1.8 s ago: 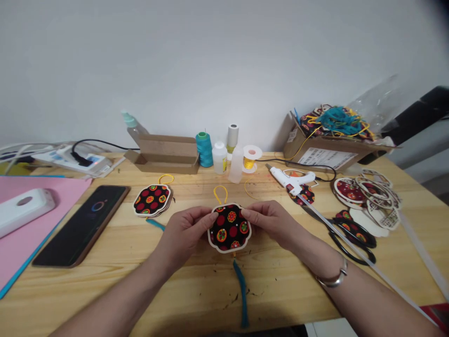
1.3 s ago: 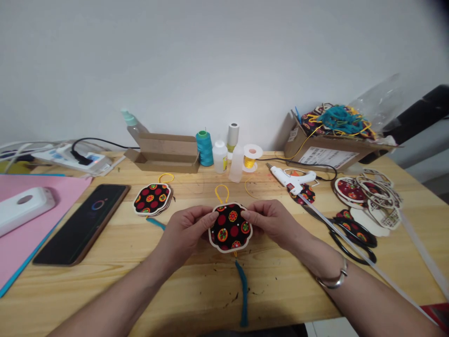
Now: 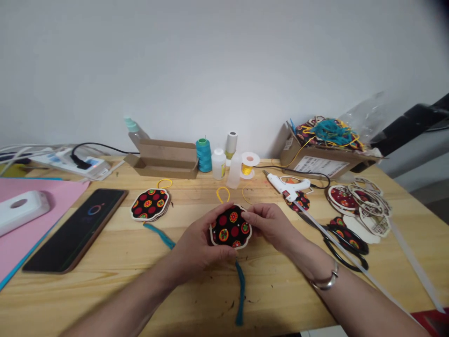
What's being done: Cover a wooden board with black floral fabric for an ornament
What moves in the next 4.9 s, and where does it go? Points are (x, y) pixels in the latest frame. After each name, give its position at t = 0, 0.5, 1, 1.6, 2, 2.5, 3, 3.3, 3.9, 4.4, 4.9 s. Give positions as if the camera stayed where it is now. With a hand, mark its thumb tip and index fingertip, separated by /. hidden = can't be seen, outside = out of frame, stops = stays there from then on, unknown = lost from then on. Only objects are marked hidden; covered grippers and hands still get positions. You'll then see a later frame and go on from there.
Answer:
left hand: (237, 251)/(234, 204) (234, 250)/(232, 205) (234, 248)/(231, 205) (234, 247)/(230, 204) (233, 246)/(228, 202) (231, 243)/(228, 204) (231, 245)/(230, 206) (233, 246)/(231, 207) (235, 250)/(233, 207) (237, 255)/(233, 208) (232, 246)/(229, 204)
right hand: (243, 213)/(244, 223) (241, 214)/(243, 224) (246, 207)/(248, 229) (241, 212)/(243, 225) (246, 209)/(242, 219) (246, 221)/(242, 217) (245, 223)/(240, 222) (246, 218)/(243, 218) (250, 213)/(247, 218) (252, 210)/(251, 217) (263, 199)/(261, 202)

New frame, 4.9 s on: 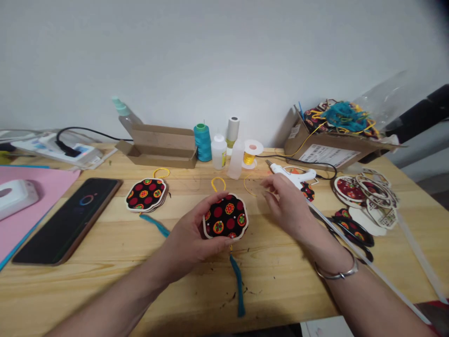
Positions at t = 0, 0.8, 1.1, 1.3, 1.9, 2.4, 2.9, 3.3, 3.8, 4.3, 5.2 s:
black floral ornament with teal tassel: (225, 217) (228, 222) (228, 221) (229, 219) (233, 211) (234, 209) (231, 206) stops
left hand: (232, 239)/(229, 194) (236, 243)/(234, 198) (234, 243)/(231, 197) (235, 241)/(225, 191) (227, 216)/(219, 189) (229, 220)/(221, 187) (227, 216)/(218, 185) (226, 216)/(216, 186) (225, 216)/(217, 185) (227, 218)/(217, 185) (227, 221)/(217, 185)
right hand: (266, 190)/(263, 193) (244, 212)/(247, 222) (243, 212)/(248, 222) (244, 209)/(247, 220) (247, 201)/(251, 212) (248, 200)/(250, 212) (248, 205)/(244, 181) (242, 227)/(239, 184) (242, 224)/(237, 186) (242, 225)/(238, 187) (243, 220)/(234, 195)

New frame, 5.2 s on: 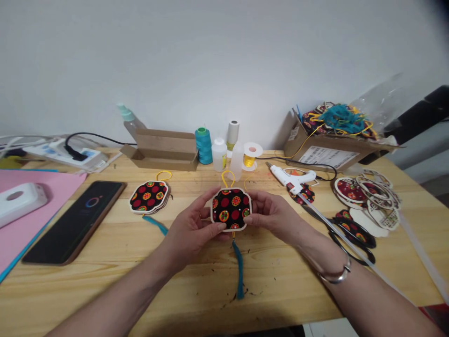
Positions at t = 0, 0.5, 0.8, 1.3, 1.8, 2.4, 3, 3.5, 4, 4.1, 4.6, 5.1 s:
black floral ornament with teal tassel: (231, 209) (233, 204) (233, 205) (193, 194) (142, 190) (142, 191) (145, 192) (147, 193) (151, 192) (153, 192) (155, 190) (157, 185)
left hand: (228, 222)/(218, 187) (226, 216)/(217, 190) (226, 217)/(220, 193) (186, 206)/(183, 178) (138, 198)/(135, 179) (136, 196)/(134, 180) (143, 198)/(139, 180) (144, 191)/(131, 177) (170, 195)/(155, 176) (169, 194)/(154, 176) (169, 193)/(153, 175) (173, 191)/(151, 170)

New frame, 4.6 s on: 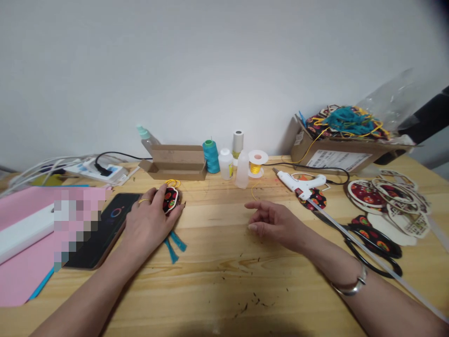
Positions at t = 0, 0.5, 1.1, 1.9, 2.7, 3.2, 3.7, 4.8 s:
wooden lattice frame: (410, 218) (410, 218) (410, 218) (411, 206) (337, 202) (250, 236) (229, 210) (220, 197)
thin wooden ring: hidden hidden hidden hidden (330, 200) (259, 203) (259, 207) (239, 220)
left hand: (181, 202)/(167, 185) (184, 200)/(165, 181) (229, 219)/(226, 233) (227, 227)/(231, 232) (227, 222)/(233, 213) (239, 228)/(240, 214) (223, 207)/(219, 201) (226, 213)/(230, 216)
right hand: (250, 228)/(245, 207) (247, 231)/(242, 210) (248, 244)/(253, 246) (392, 213)/(407, 224) (359, 193)/(347, 190) (261, 219)/(256, 222) (264, 220)/(264, 219) (247, 243)/(241, 246)

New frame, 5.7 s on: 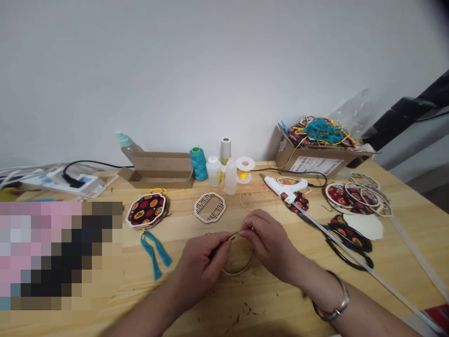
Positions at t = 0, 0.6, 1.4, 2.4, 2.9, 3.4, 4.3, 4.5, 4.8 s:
thin wooden ring: (237, 254) (226, 228) (208, 201) stops
plain scalloped wooden board: (363, 227) (363, 227) (363, 227) (358, 222) (356, 221) (326, 229) (232, 254) (234, 255) (232, 247)
black floral fabric piece: (351, 235) (351, 235) (351, 235) (351, 235) (351, 235) (351, 235) (351, 235) (364, 253) (369, 249)
left hand: (232, 245)/(243, 249) (216, 219)/(217, 224) (206, 213)/(198, 201) (211, 218)/(208, 210) (211, 220)/(209, 211) (213, 221)/(214, 214) (230, 246)/(235, 231) (231, 248)/(236, 233) (227, 244)/(230, 226)
right hand: (244, 228)/(245, 236) (223, 311)/(224, 311) (242, 257)/(240, 261) unknown

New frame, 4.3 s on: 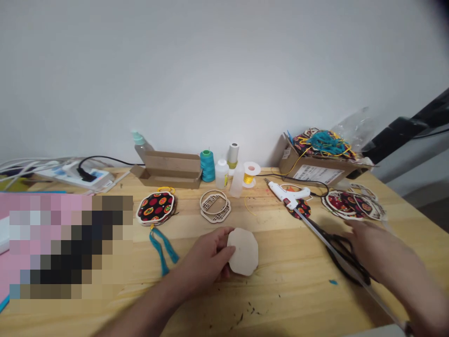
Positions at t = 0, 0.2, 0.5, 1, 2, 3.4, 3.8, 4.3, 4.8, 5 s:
plain scalloped wooden board: (243, 251) (245, 252) (243, 245) (243, 244) (253, 250) stops
black floral fabric piece: (349, 254) (364, 257) (370, 254) (289, 227) (245, 230) (239, 240) (240, 242) (243, 259) (243, 254) (243, 258)
left hand: (237, 246)/(241, 232) (238, 247)/(241, 234) (234, 243)/(236, 227) (230, 242)/(234, 226) (234, 225)/(232, 231) (230, 225)/(229, 229) (234, 231)/(237, 224) (241, 241)/(247, 240) stops
right hand: (346, 230)/(341, 231) (361, 243)/(358, 250) (366, 240)/(371, 254) (285, 208)/(286, 213) (245, 221)/(239, 218) (240, 230)/(241, 231) (246, 222)/(242, 218) (239, 238)/(236, 238) (247, 225)/(242, 229) (241, 237)/(237, 236)

